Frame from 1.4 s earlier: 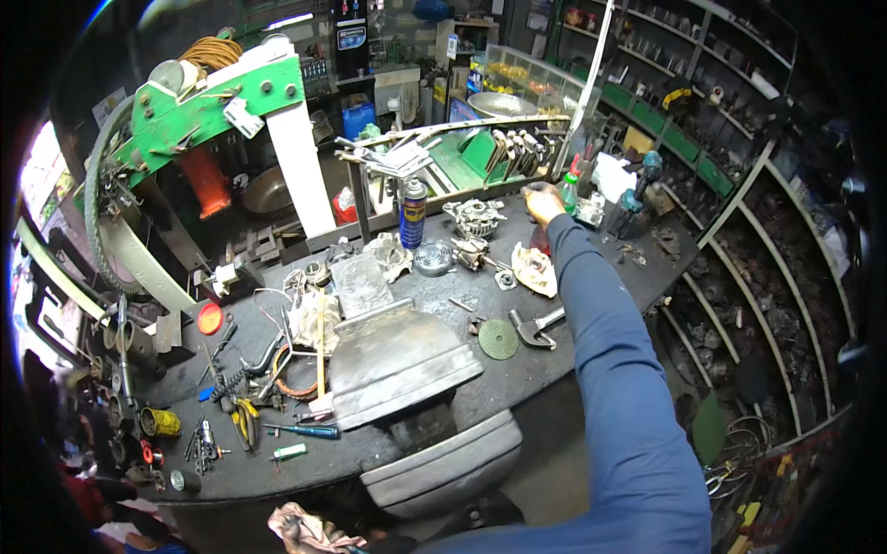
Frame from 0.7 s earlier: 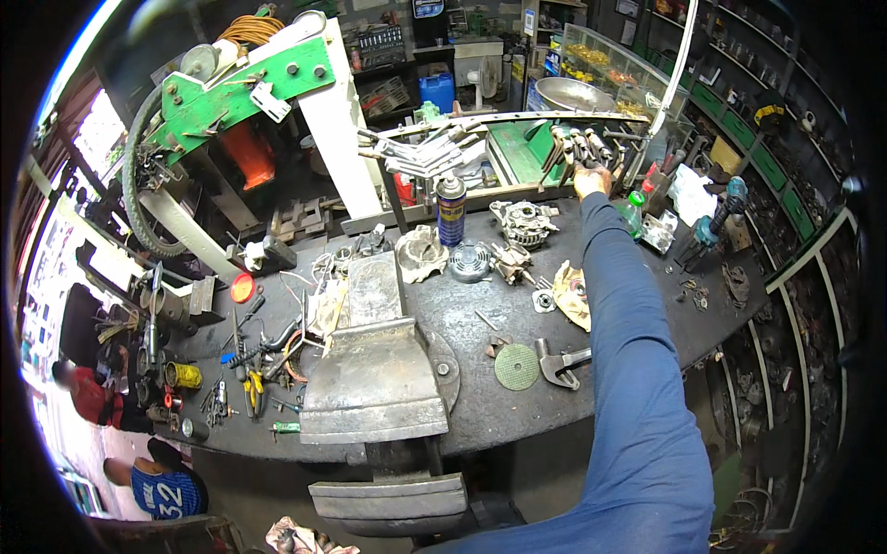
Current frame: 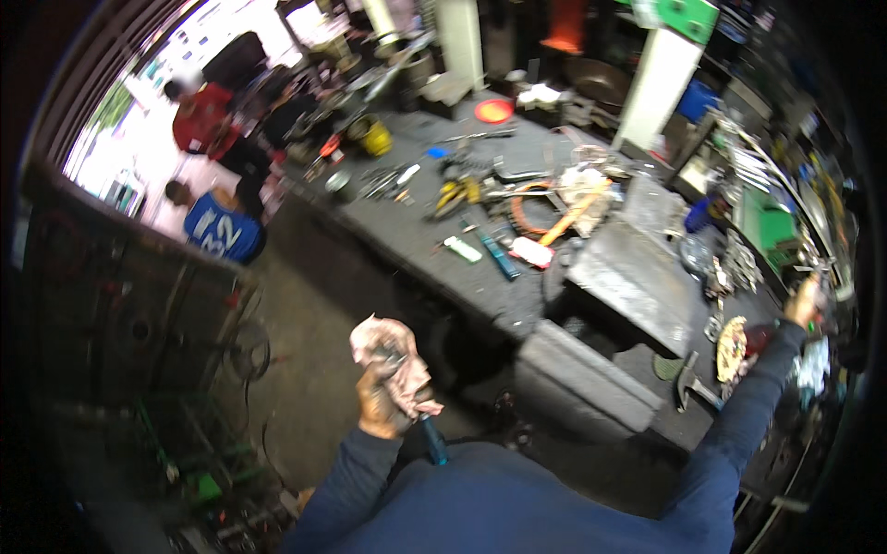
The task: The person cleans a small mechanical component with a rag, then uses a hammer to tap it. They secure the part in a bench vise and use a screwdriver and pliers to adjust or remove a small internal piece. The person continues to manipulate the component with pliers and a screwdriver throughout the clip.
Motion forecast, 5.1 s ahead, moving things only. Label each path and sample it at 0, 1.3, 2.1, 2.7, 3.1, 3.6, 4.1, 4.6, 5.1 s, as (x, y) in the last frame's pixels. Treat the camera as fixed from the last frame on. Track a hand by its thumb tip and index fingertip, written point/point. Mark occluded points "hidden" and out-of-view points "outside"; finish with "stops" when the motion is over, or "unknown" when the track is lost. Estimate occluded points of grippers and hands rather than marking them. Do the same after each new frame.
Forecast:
stained pinkish-white rag: (392, 357) (229, 235) (272, 154) (289, 141) (275, 155) (279, 153) (302, 177) (296, 186) (301, 205)
small round solenoid cap with studs: hidden (235, 228) (278, 151) (297, 139) (283, 150) (283, 150) (305, 172) (300, 183) (305, 197)
teal-handled screwdriver: (432, 438) hidden (251, 206) (266, 193) (259, 194) (250, 196) (272, 220) (259, 229) hidden
steel offset ring wrench: hidden (206, 207) (247, 124) (267, 113) (268, 125) (411, 143) (475, 208) (400, 169) (400, 169)
left hand: (390, 358)/(412, 361) (233, 240)/(247, 220) (279, 160)/(283, 157) (289, 153)/(310, 139) (269, 167)/(300, 146) (279, 163)/(296, 147) (296, 182)/(313, 174) (291, 194)/(311, 184) (295, 214)/(318, 203)
right hand: (805, 287)/(808, 276) (231, 200)/(253, 203) (278, 132)/(282, 128) (298, 123)/(304, 121) (278, 138)/(284, 136) (452, 120)/(460, 125) (487, 222)/(494, 221) (327, 182)/(338, 179) (300, 194)/(307, 196)

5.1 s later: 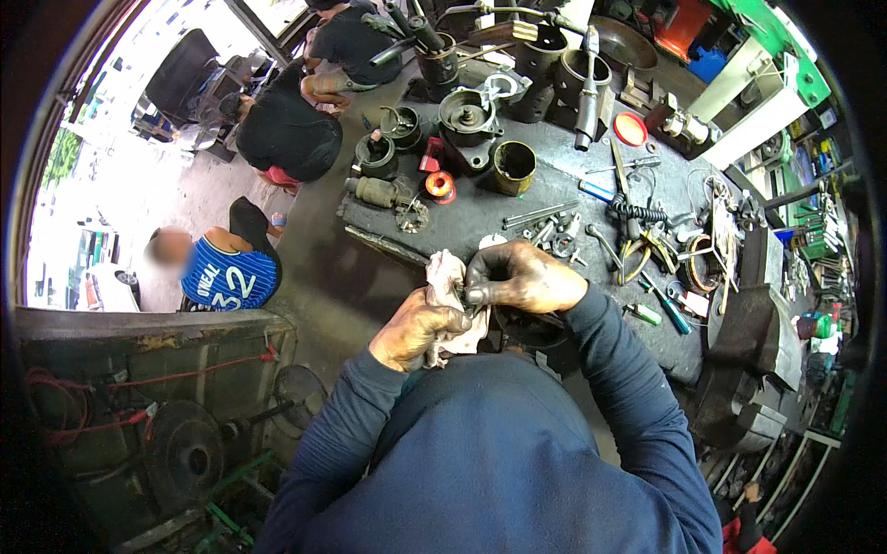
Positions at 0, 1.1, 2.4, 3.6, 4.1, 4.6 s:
stained pinkish-white rag: (452, 302) (450, 291) (428, 273) (443, 273) (417, 272) (433, 304)
small round solenoid cap with studs: (463, 294) (452, 287) (447, 278) (463, 291) (444, 283) (454, 320)
steel offset ring wrench: (604, 247) (604, 247) (465, 264) hidden (437, 297) (467, 291)
left hand: (458, 325)/(472, 291) (453, 317)/(462, 282) (467, 318)/(467, 273) (476, 315)/(476, 291) (459, 305)/(457, 279) (474, 361)/(460, 284)
right hand: (469, 298)/(466, 291) (532, 275)/(531, 257) (497, 280)/(484, 263) (462, 366)/(452, 358) (464, 311)/(463, 299) (493, 219)/(491, 241)

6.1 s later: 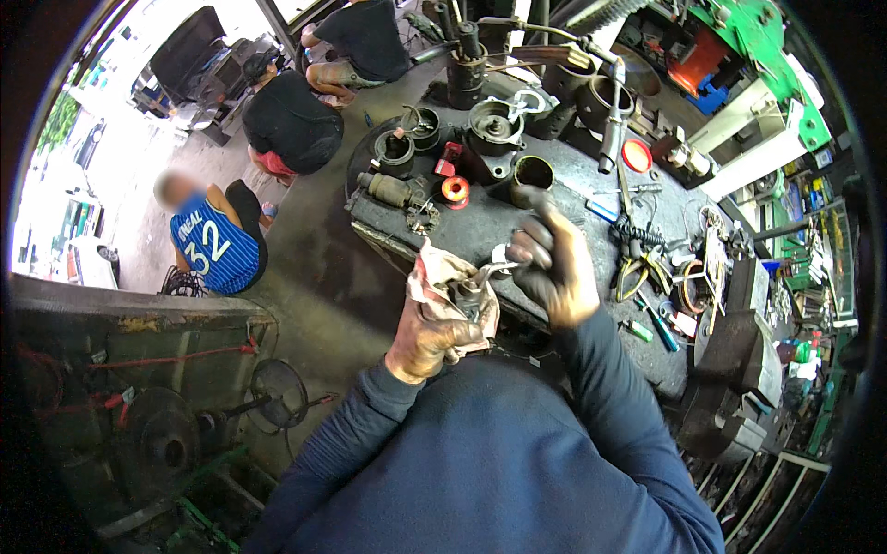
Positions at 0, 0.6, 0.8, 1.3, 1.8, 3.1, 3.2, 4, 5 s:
stained pinkish-white rag: (446, 291) (448, 283) (484, 300) (433, 283) (409, 296) (462, 283) (454, 279) hidden (577, 351)
small round solenoid cap with studs: (467, 296) (468, 291) (507, 306) (454, 282) (432, 296) hidden hidden hidden hidden
steel offset ring wrench: (499, 269) (506, 259) (492, 256) (498, 288) (466, 276) hidden hidden hidden (522, 255)
left hand: (484, 340)/(477, 279) (485, 328)/(475, 273) (519, 347)/(513, 287) (463, 321)/(464, 275) (445, 327)/(441, 278) (496, 324)/(490, 293) (497, 324)/(489, 290) (507, 279)/(519, 249) (586, 408)/(589, 356)
right hand: (526, 215)/(503, 210) (544, 188)/(523, 194) (402, 181)/(391, 202) (578, 231)/(534, 213) (592, 229)/(513, 221) (453, 386)/(425, 383) (446, 374)/(418, 366) (390, 269)/(383, 246) (501, 197)/(486, 234)

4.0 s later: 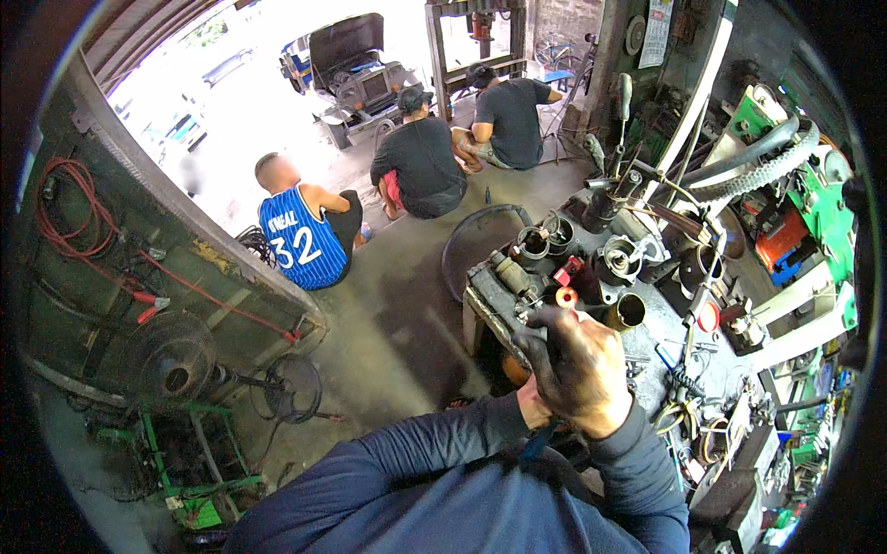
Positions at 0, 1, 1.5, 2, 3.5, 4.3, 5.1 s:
stained pinkish-white rag: hidden (625, 452) (551, 370) (594, 408) (598, 367) stops
small round solenoid cap with studs: hidden hidden (574, 388) (613, 413) (615, 371) (616, 375) (617, 368)
steel offset ring wrench: hidden (620, 368) (606, 394) (625, 383) (634, 335) (638, 334) (644, 337)
left hand: (596, 384)/(608, 365) (615, 497)/(632, 458) (575, 422)/(582, 371) (610, 454)/(618, 425) (618, 411)/(623, 379) (618, 419)/(627, 382) (614, 402)/(621, 375)
right hand: (529, 343)/(536, 324) (625, 322)/(599, 345) (595, 492)/(579, 461) (549, 354)/(534, 331) (670, 254)/(652, 254) (670, 254)/(662, 264) (692, 295)/(664, 288)

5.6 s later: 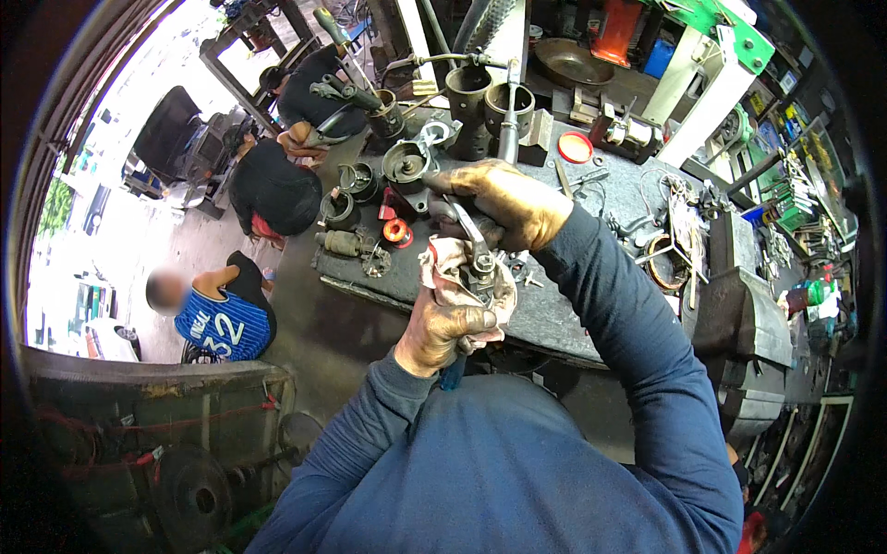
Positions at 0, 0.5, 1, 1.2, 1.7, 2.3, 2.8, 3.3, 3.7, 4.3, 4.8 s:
stained pinkish-white rag: (460, 284) (485, 302) (456, 320) (450, 326) (437, 278) (480, 290) (493, 306) (495, 309) (492, 312) (505, 322) (514, 344)
small round solenoid cap with studs: (480, 277) (508, 305) (474, 307) (470, 313) (452, 273) (483, 286) (496, 301) (499, 306) (496, 306) (516, 309) (531, 339)
teal-handled screwdriver: (452, 370) hidden hidden hidden (398, 359) (431, 362) (456, 373) (467, 383) (470, 385) (467, 379) (476, 377)
steel offset ring wrench: (468, 229) (500, 261) (475, 276) (477, 289) (481, 251) (556, 282) (541, 306) (611, 289) (612, 282) stops
left hand: (497, 320)/(498, 283) (513, 348)/(509, 293) (460, 344)/(474, 320) (450, 342)/(473, 328) (438, 288)/(455, 289) (479, 287)/(495, 295) (500, 312)/(502, 304) (488, 297)/(506, 307) (479, 284)/(505, 309) (500, 295)/(513, 305) (517, 344)/(524, 326)
right hand: (436, 199)/(425, 199) (467, 223)/(478, 247) (426, 220)/(426, 252) (436, 234)/(451, 267) (511, 246)/(494, 244) (575, 262)/(563, 264) (555, 316)/(556, 312) (618, 288)/(618, 275) (618, 289)/(630, 267) (525, 308)/(518, 305) (530, 349)/(523, 339)

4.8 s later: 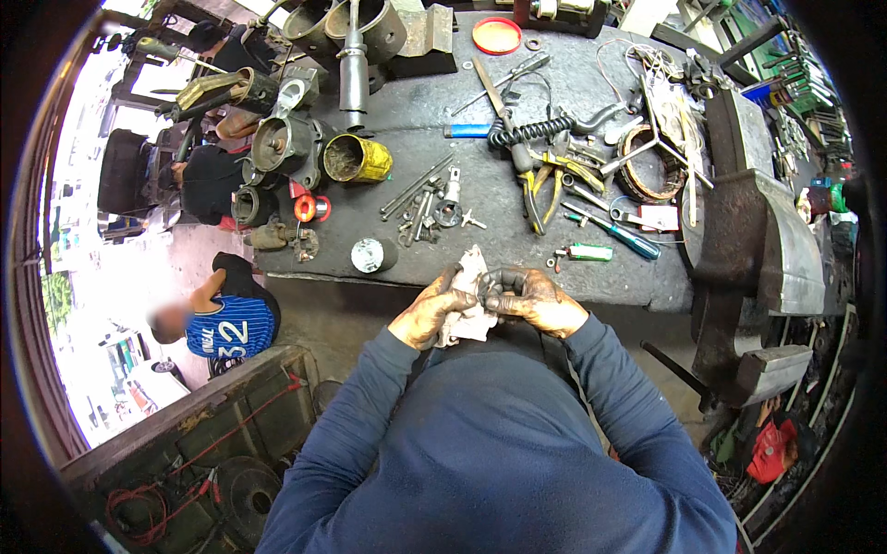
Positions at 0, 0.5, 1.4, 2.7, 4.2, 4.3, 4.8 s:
stained pinkish-white rag: (468, 298) (455, 267) (463, 247) (405, 209) (458, 152) stops
small round solenoid cap with studs: (488, 288) (490, 249) (497, 248) (512, 259) (442, 269) (433, 274) (443, 272)
teal-handled screwdriver: (430, 348) (443, 341) hidden (432, 306) (491, 210) stops
left hand: (468, 301)/(480, 271) (438, 260)/(461, 254) (477, 264)/(471, 247) (399, 191)/(414, 190) (456, 270)/(437, 244) (457, 284)/(418, 245) (462, 289)/(414, 215)
right hand: (485, 304)/(479, 289) (483, 264)/(493, 243) (506, 260)/(510, 243) (512, 271)/(518, 249) (463, 295)/(477, 270) (468, 274)/(472, 257) (457, 270)/(464, 267)

